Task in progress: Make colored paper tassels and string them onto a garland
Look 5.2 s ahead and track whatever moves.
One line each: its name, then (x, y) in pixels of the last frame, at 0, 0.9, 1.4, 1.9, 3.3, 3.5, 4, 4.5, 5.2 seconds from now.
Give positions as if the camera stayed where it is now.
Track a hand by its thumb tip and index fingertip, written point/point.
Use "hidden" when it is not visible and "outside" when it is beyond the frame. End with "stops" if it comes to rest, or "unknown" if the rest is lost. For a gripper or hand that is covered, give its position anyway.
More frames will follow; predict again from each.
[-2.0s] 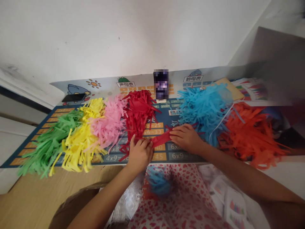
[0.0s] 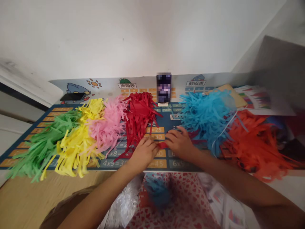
red fringed tissue paper tassel: (162, 145) (161, 145) (160, 144) (160, 144) (161, 144) (161, 144) (162, 144) (163, 141) (167, 165)
left hand: (156, 150)/(159, 147) (155, 150)/(156, 148) (149, 146)/(148, 148) (149, 146)/(147, 147) (150, 147)/(151, 148) (150, 146)/(151, 148) (155, 147)/(159, 147) (159, 145)/(160, 147) (160, 168)/(166, 166)
right hand: (168, 142)/(167, 142) (168, 143)/(170, 145) (169, 140)/(172, 142) (170, 140)/(172, 141) (171, 141)/(172, 142) (171, 140)/(173, 141) (169, 141)/(168, 143) (166, 143)/(168, 146) (165, 169)/(167, 173)

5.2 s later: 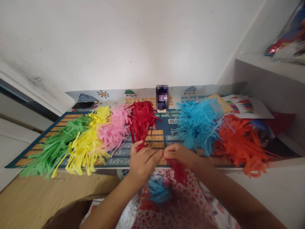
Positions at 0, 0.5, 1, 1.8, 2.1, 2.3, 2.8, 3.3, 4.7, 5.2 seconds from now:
red fringed tissue paper tassel: (164, 155) (170, 168) (170, 164) (156, 163) (156, 162) (156, 163) (157, 165) (161, 163) (166, 161) (163, 171)
left hand: (159, 157)/(164, 154) (165, 156)/(169, 155) (168, 157)/(170, 159) (154, 151)/(154, 159) (154, 150)/(155, 158) (154, 149)/(157, 156) (157, 149)/(159, 155) (160, 149)/(162, 151) (171, 161)/(171, 157) (166, 156)/(164, 159)
right hand: (163, 156)/(165, 163) (167, 154)/(168, 153) (171, 151)/(172, 152) (181, 111)/(180, 113) (179, 114)/(179, 114) (179, 111)/(178, 112) (182, 107)/(181, 107) (175, 136)/(173, 136) (171, 156)/(172, 159) (170, 157)/(168, 158)

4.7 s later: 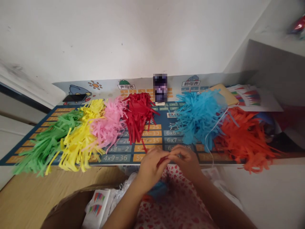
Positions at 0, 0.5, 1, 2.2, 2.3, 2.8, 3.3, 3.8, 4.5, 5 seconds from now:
red fringed tissue paper tassel: (163, 160) (160, 171) (162, 169) (166, 171) (166, 171) (173, 182) (162, 176) (156, 171) (159, 173) (160, 174)
white garland string: (217, 122) (217, 122) (217, 122) hidden hidden (185, 149) (189, 157) (171, 156) (164, 158) (165, 159)
left hand: (168, 160)/(168, 155) (163, 156)/(161, 157) (165, 156)/(163, 157) (169, 158)/(169, 159) (169, 159)/(169, 160) (182, 163)/(177, 164) (165, 174)/(162, 181) (158, 156)/(158, 154) (160, 156)/(157, 154) (161, 156)/(157, 155)

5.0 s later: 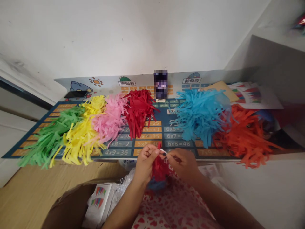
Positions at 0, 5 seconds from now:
red fringed tissue paper tassel: (160, 167) (160, 174)
white garland string: (164, 151) (233, 148)
left hand: (160, 150)/(157, 149) (120, 112)/(114, 113)
right hand: (169, 155)/(167, 161) (215, 118)/(218, 114)

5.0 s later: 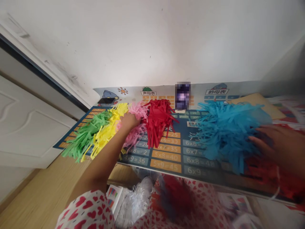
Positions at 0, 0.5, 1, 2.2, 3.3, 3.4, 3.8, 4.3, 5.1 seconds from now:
pink fringed tissue paper sheet: (137, 114) (134, 115) hidden (117, 88) (171, 144) (176, 145) (175, 153) (180, 151) (176, 155)
left hand: (141, 118)/(135, 118) (131, 114)/(129, 115) unknown

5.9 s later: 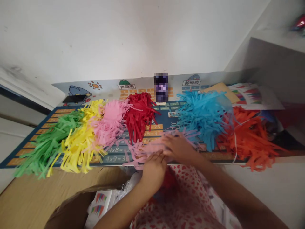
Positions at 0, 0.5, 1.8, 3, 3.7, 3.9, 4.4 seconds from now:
pink fringed tissue paper sheet: (157, 148) (161, 145) (159, 145) (158, 142) (157, 142) (155, 139) (160, 139)
left hand: (164, 161)/(167, 156) (157, 157)/(161, 153) (150, 145)/(149, 147) (153, 154)/(156, 151) (151, 148)/(152, 146) (141, 144)/(145, 136) (166, 157)/(167, 149)
right hand: (168, 147)/(166, 139) (173, 153)/(170, 153) (165, 137)/(167, 139) (161, 152)/(162, 152) (162, 144)/(162, 145) (166, 140)/(165, 140) (168, 141)/(166, 141)

